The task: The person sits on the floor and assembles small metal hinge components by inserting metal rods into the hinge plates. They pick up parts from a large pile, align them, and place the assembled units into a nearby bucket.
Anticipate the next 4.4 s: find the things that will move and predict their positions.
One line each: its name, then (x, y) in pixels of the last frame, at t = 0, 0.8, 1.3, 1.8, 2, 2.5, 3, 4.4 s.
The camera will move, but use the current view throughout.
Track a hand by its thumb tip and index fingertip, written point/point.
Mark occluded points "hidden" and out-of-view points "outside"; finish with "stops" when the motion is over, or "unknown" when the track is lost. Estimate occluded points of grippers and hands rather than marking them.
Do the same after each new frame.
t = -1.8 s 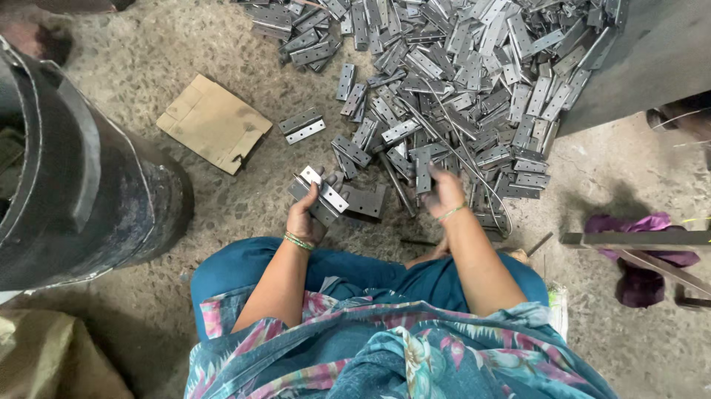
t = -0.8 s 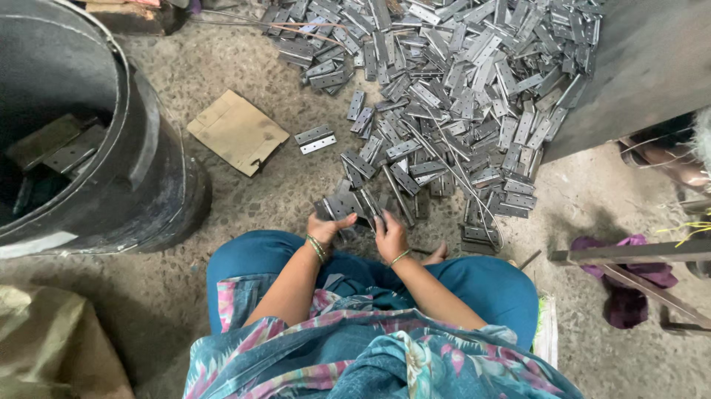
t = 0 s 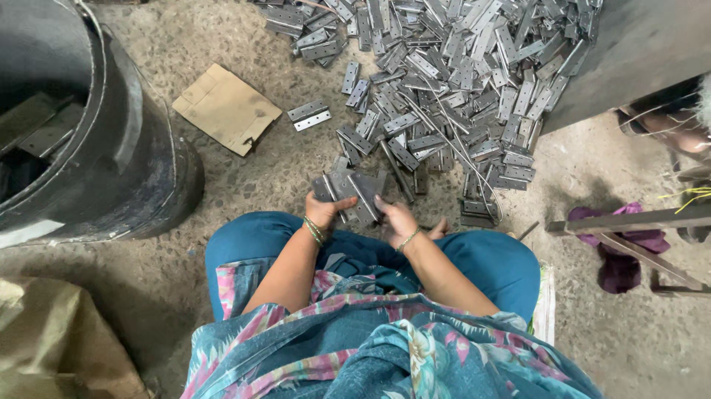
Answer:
stack of steel hinges: (337, 191) (334, 182) (335, 182) (338, 174) (335, 178) (332, 185) stops
steel hinge: (425, 143) (425, 143) (425, 143) (425, 143) (418, 164) (384, 179) (397, 167) (351, 199)
left hand: (353, 203)/(344, 189) (345, 181)/(337, 171) (341, 177)/(338, 172) (343, 170)/(342, 165) (343, 172)/(339, 167) (339, 175)/(332, 172) (339, 175)/(332, 171) (325, 167)/(342, 168)
right hand: (378, 200)/(374, 203) (448, 191)/(450, 182) (413, 173)/(412, 166) (427, 169)/(420, 164) (419, 173)/(410, 161) (384, 194)/(389, 179) (399, 183)/(396, 180) (347, 223)/(345, 203)

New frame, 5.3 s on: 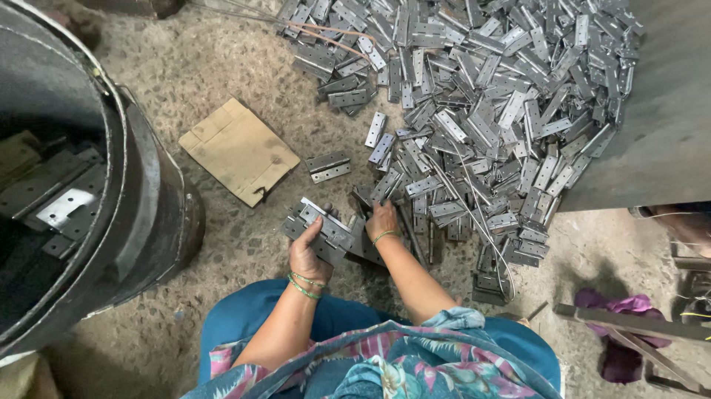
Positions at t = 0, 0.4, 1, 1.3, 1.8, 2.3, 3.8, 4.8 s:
stack of steel hinges: (319, 231) (319, 235) (315, 254) (320, 259) (341, 266) (357, 269) (337, 233) (329, 232)
steel hinge: (364, 202) (406, 208) (382, 245) (400, 245) (406, 272) (361, 196) (382, 205) hidden
left hand: (318, 222)/(323, 211) (318, 224)/(323, 215) (316, 241)/(322, 234) (322, 247)/(331, 238) (318, 245)/(345, 244) (364, 255)/(363, 246) (331, 221)/(334, 213) (331, 226)/(326, 219)
right hand: (374, 218)/(374, 201) (428, 223)/(413, 222) (385, 262)/(390, 259) (392, 263)/(394, 261) (419, 272)/(420, 261) (350, 208)/(352, 192) (385, 208)/(394, 197) (368, 218)/(377, 210)

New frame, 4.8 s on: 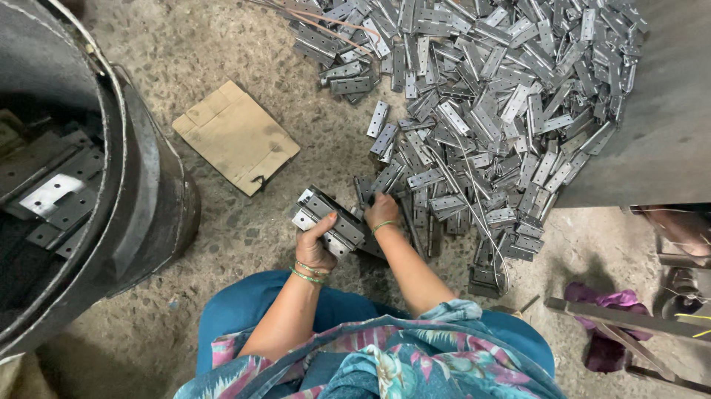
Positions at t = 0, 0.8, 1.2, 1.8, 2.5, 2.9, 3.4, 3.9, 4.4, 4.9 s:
stack of steel hinges: (329, 221) (323, 231) (311, 243) (314, 241) (316, 238) (314, 239) (313, 244) (327, 249) (329, 242) (329, 241)
steel hinge: (363, 193) (397, 244) (390, 240) (372, 229) (384, 234) (381, 236) (383, 239) (337, 245) hidden hidden
steel hinge: (447, 204) (447, 204) (447, 204) (447, 204) (447, 204) (447, 204) (447, 204) (447, 204) (447, 204) (433, 220)
left hand: (331, 215)/(326, 208) (326, 218)/(324, 215) (314, 228)/(313, 223) (321, 225)/(320, 223) (320, 223)/(319, 220) (320, 228)/(318, 224) (306, 228)/(316, 226) (333, 240)/(333, 233) (333, 234)/(335, 227) (325, 228)/(336, 223)
right hand: (366, 208)/(376, 200) (394, 264)/(394, 234) (387, 254)/(390, 236) (385, 250)/(387, 241) (386, 245)/(392, 242) (385, 249)/(396, 247) (388, 249)/(397, 246) (342, 273)/(354, 257) (436, 235)/(434, 203) (428, 232)/(438, 217)

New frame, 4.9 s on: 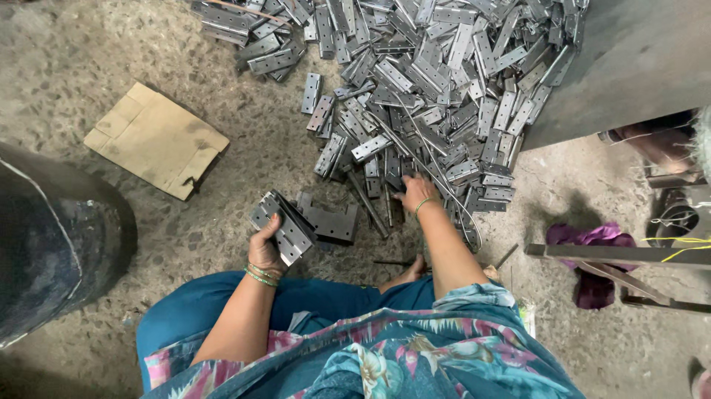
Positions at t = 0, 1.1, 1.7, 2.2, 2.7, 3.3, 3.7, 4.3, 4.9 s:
stack of steel hinges: (283, 227) (285, 236) (298, 225) (307, 235) (311, 227) (308, 228) (308, 236) (335, 218) (335, 215)
steel hinge: (396, 183) (361, 222) (315, 219) (321, 225) (334, 218) (319, 220) (327, 225) hidden hidden
left hand: (275, 215)/(288, 208) (282, 223)/(285, 216) (301, 217)/(294, 205) (316, 234)/(307, 217) (315, 242)/(308, 220) (300, 227)/(297, 210) (321, 236)/(312, 222) (356, 233)/(328, 208) (349, 228)/(329, 205)
right hand: (397, 197)/(405, 179) (360, 225)/(360, 230) (333, 236)/(334, 225) (339, 242)/(341, 226) (353, 222)/(350, 223) (343, 248)/(340, 231) (332, 244)/(345, 208) (349, 242)/(349, 215) (374, 218)/(376, 197)

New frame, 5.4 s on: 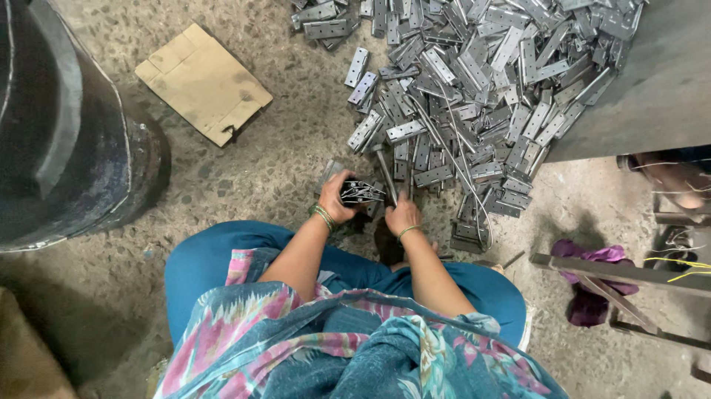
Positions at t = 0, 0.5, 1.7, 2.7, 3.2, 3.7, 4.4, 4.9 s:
stack of steel hinges: (361, 193) (362, 190) (355, 192) (359, 192) (359, 193) (349, 187) outside outside
long steel bolt: (387, 176) (493, 188) (374, 185) (399, 185) (399, 167) (384, 172) (384, 184) (384, 184)
left hand: (366, 203)/(355, 175) (365, 203)/(353, 178) (362, 203)/(351, 182) (360, 202)/(350, 180) (361, 204)/(353, 181) (361, 195)/(328, 172) outside outside
right hand: (390, 207)/(403, 194) (453, 212)/(444, 211) (384, 216)/(384, 219) (391, 215)/(395, 215) (403, 193)/(409, 188) (379, 194)/(382, 188) (401, 167)/(401, 160) (418, 168)/(422, 156)

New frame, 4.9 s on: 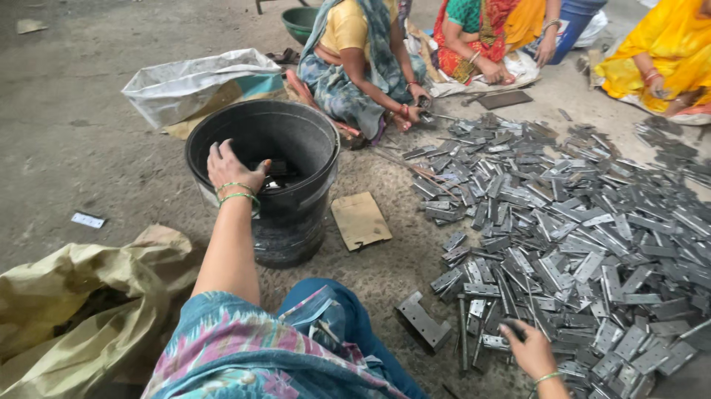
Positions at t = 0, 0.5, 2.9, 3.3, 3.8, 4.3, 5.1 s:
steel hinge: hidden hidden hidden (506, 336) (453, 300) (436, 332) (447, 313)
left hand: (266, 164)/(226, 141) (263, 172)/(237, 160) (249, 176)/(229, 166) (259, 169)/(242, 162) (262, 170)/(247, 165) (263, 172)/(248, 169) (235, 157)/(233, 167)
right hand: (499, 325)/(506, 319) (481, 343)/(490, 336) (505, 349)/(504, 328) (501, 348)/(504, 343) (454, 303)/(453, 308) (435, 322)/(436, 326) (432, 323)/(440, 315)

